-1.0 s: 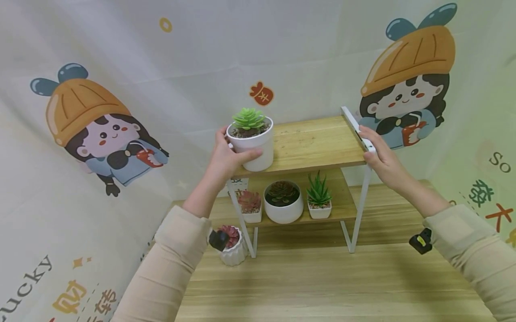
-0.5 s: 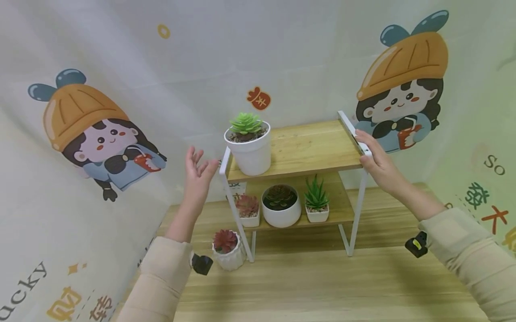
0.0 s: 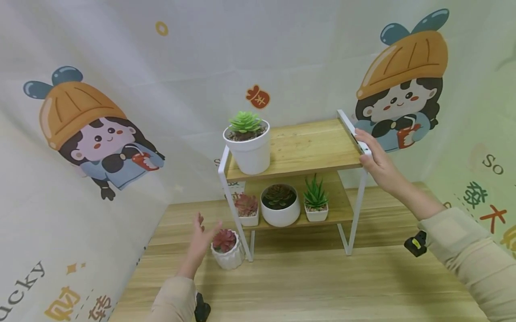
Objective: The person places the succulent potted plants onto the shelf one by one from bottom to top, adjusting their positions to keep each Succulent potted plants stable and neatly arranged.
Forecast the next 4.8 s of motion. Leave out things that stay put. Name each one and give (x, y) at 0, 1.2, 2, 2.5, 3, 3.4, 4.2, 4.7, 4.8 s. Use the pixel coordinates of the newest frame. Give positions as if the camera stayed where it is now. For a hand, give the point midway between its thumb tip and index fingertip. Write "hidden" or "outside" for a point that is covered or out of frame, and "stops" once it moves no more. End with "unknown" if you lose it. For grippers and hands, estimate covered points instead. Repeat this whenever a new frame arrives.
red succulent in white scalloped pot: (227, 250) (226, 248) (227, 247) (227, 254) (231, 261) (239, 258) (275, 224) (301, 174) (306, 164)
left hand: (207, 213) (225, 238) (227, 237) (225, 244) (227, 249) (235, 246) (268, 212) (296, 163) (299, 154)

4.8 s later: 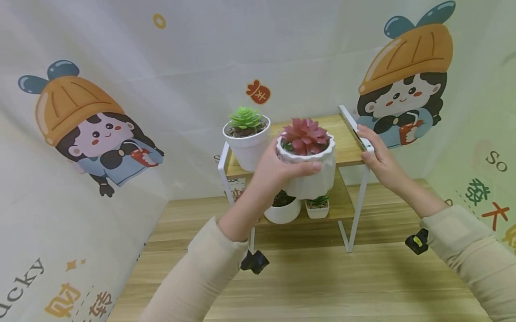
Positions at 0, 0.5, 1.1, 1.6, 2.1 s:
red succulent in white scalloped pot: (307, 161) (315, 141) (309, 136) stops
left hand: (300, 151) (308, 131) (300, 127) (297, 125) (290, 137)

